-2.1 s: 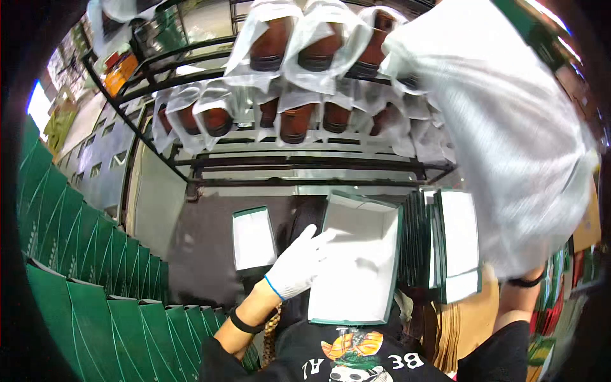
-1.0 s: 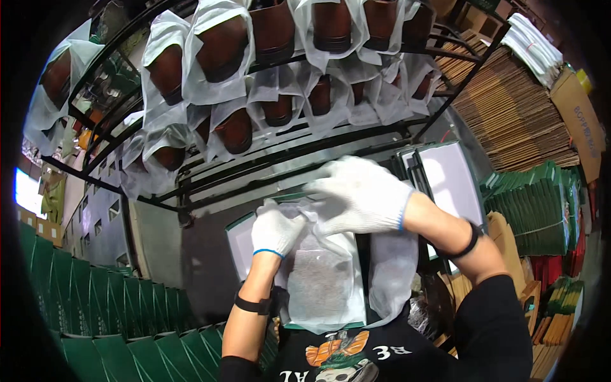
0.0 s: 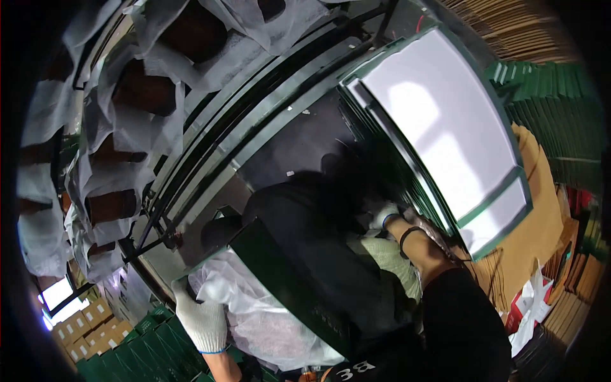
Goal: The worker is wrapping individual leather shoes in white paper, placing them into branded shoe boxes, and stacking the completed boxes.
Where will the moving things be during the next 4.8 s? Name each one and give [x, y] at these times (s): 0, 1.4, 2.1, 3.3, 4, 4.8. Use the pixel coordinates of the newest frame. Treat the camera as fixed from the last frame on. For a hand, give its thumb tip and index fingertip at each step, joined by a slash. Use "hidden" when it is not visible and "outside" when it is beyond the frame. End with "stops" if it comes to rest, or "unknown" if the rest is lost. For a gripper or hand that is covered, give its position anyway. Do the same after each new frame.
green shoe box base: [275, 296] [246, 334] [257, 340] [274, 339] [270, 306] hidden
shoe in white wrap: [263, 315] [236, 327] hidden hidden hidden hidden
shoe in white wrap: [411, 222] [314, 288] [284, 314] hidden hidden hidden
kangaroo print box lid: [441, 134] hidden [438, 131] [289, 283] [272, 237] hidden
green shoe box base: [214, 267] [214, 267] [214, 267] [214, 267] [214, 267] [233, 237]
left hand: [206, 290]/[185, 271] [328, 373]/[274, 317] [264, 305]/[233, 270] [225, 302]/[213, 268] [167, 249]/[163, 224] unknown
right hand: [367, 223]/[365, 200] outside/[236, 205] [358, 208]/[375, 176] [291, 306]/[282, 259] [354, 321]/[337, 251] unknown

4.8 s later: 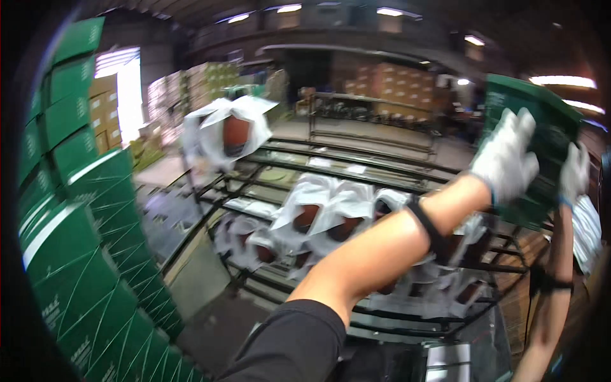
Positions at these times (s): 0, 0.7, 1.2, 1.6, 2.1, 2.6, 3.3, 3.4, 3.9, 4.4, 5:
green shoe box base: [270, 348] [275, 347] [247, 371] [316, 370] outside outside outside outside outside outside [453, 312]
shoe in white wrap: [234, 132] [341, 142] [402, 153] [460, 219] outside outside outside hidden hidden hidden hidden
shoe in white wrap: [202, 136] [354, 139] [438, 152] [501, 238] [391, 381] outside outside outside hidden hidden hidden
kangaroo print box lid: outside outside outside outside outside outside outside outside outside [356, 381] [581, 215]
left hand: [522, 162]/[515, 118] [305, 368]/[288, 357] [257, 363]/[266, 363] [279, 370]/[288, 365] [339, 354]/[327, 345] [323, 366]/[329, 358] outside/[299, 378] outside [333, 369]/[340, 358] outside/[335, 364] [486, 329]/[504, 239]
right hand: [561, 142]/[566, 137] [183, 245]/[190, 229] [429, 126]/[435, 118] [528, 213]/[523, 205] outside [325, 379]/[323, 367] outside outside outside/[394, 371] outside/[397, 375] [566, 321]/[570, 305]

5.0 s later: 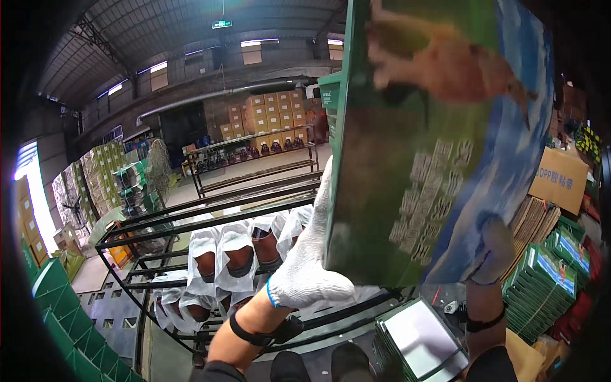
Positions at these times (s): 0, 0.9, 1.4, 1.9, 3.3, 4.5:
green shoe box base: [345, 332] [349, 89] hidden hidden hidden hidden
green shoe box base: outside outside outside [235, 372] outside outside
shoe in white wrap: [331, 229] [331, 229] [358, 220] [378, 213] outside outside
shoe in white wrap: [362, 218] [362, 218] [371, 206] [380, 195] [313, 362] outside
kangaroo print box lid: [420, 339] [420, 339] [420, 339] [420, 339] [418, 337] [371, 357]
left hand: [357, 276]/[340, 204] [351, 84]/[342, 62] outside outside [311, 360]/[307, 337] [338, 380]/[340, 366]
right hand: [489, 229]/[484, 215] [402, 41]/[414, 40] [328, 237]/[328, 236] [388, 200]/[391, 194] [395, 346]/[402, 338] [412, 372]/[390, 369]

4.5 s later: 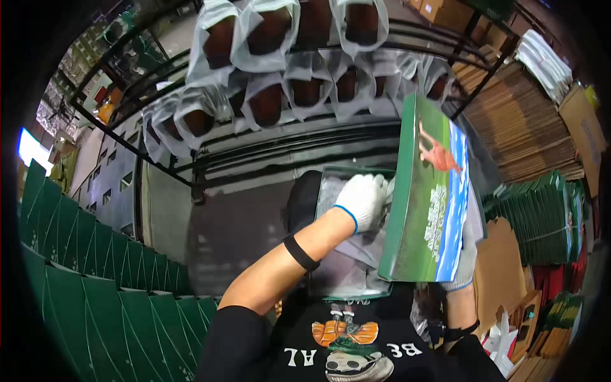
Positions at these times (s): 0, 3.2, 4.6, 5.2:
kangaroo print box lid: [427, 191] outside stops
stack of green box bases: hidden [117, 216] [130, 215] [130, 215]
green shoe box base: hidden [61, 166] [360, 260] [365, 260]
shoe in white wrap: [315, 21] [315, 21] [363, 201] [356, 274]
shoe in white wrap: [361, 23] [361, 23] [419, 184] [385, 222]
left hand: [381, 213]/[385, 195] [264, 294]/[258, 284] [307, 187]/[321, 182] [347, 194]/[337, 185]
right hand: [466, 227]/[442, 214] [120, 75]/[120, 45] [430, 198]/[445, 176] [352, 205]/[349, 194]

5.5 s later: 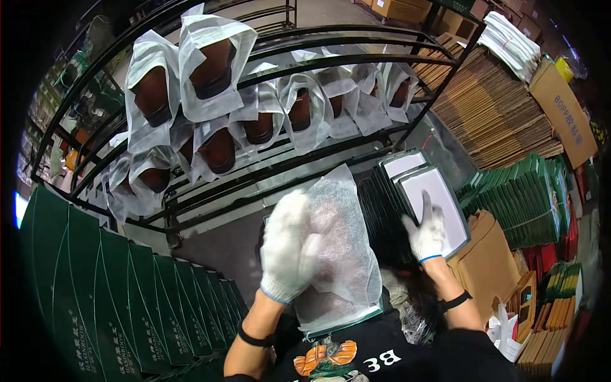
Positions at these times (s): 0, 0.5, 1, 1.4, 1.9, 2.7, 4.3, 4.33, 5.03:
green shoe box base: [336, 277] [344, 271] [333, 277] [325, 283] [339, 266] outside hidden hidden hidden
shoe in white wrap: [336, 248] [346, 265] hidden hidden hidden hidden hidden hidden hidden
kangaroo print box lid: [434, 210] [442, 201] [338, 275] [329, 286] [341, 263] hidden hidden hidden hidden
green shoe box base: [46, 258] [46, 258] [46, 258] [46, 258] [46, 258] [46, 258] [340, 279] [341, 279] [339, 264]
shoe in white wrap: [151, 88] [151, 88] [151, 88] [151, 88] [151, 88] [151, 88] [342, 283] [344, 283] hidden
shoe in white wrap: [213, 62] [213, 62] [213, 62] [213, 62] [213, 62] hidden [356, 223] [357, 228] [351, 252]
left hand: [314, 236]/[302, 204] [319, 275]/[299, 244] [327, 326]/[291, 291] [290, 260]/[274, 219] [323, 277]/[303, 237] unknown
right hand: [412, 222]/[421, 195] [451, 234]/[453, 213] [373, 293]/[383, 262] [351, 251]/[349, 199] [366, 285]/[380, 224] outside [386, 251]/[378, 221] [380, 244]/[373, 220] [410, 233]/[417, 210]

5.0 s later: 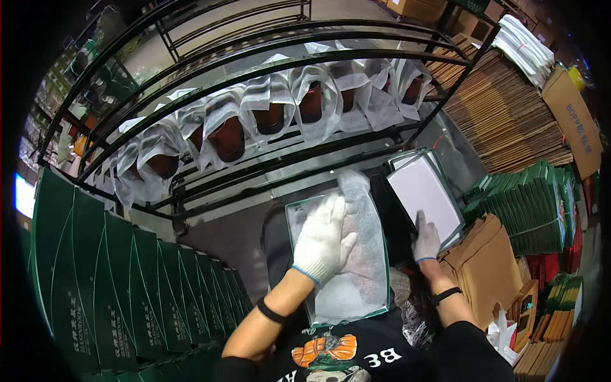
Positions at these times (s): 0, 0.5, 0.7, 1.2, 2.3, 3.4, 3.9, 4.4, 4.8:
green shoe box base: [339, 260] [322, 271] [340, 271] [345, 266] hidden hidden hidden hidden hidden
kangaroo print box lid: [425, 201] [359, 262] [344, 267] [346, 266] hidden hidden hidden hidden hidden
green shoe box base: [55, 258] [55, 258] [55, 258] [55, 258] [55, 258] [318, 236] [327, 274] [340, 263] [340, 263]
shoe in white wrap: [382, 94] [382, 94] [382, 94] [382, 94] [382, 94] [393, 135] [322, 275] [328, 295] hidden
shoe in white wrap: [412, 88] [412, 88] [412, 88] [412, 88] [412, 88] [412, 130] [385, 216] [335, 230] [352, 258]
kangaroo print box lid: hidden [424, 198] [424, 198] [424, 198] [424, 198] [424, 198] [424, 198] [419, 195] [448, 173]
left hand: [345, 234]/[335, 199] [324, 273]/[306, 244] [321, 303]/[299, 269] [317, 251]/[309, 223] unknown
right hand: [412, 233]/[420, 210] [398, 282]/[403, 256] [368, 281]/[383, 234] [372, 240]/[384, 199] [429, 22]/[429, 12] [447, 148]/[442, 151] [378, 249]/[370, 222] [397, 198]/[405, 188] [460, 211]/[450, 212]

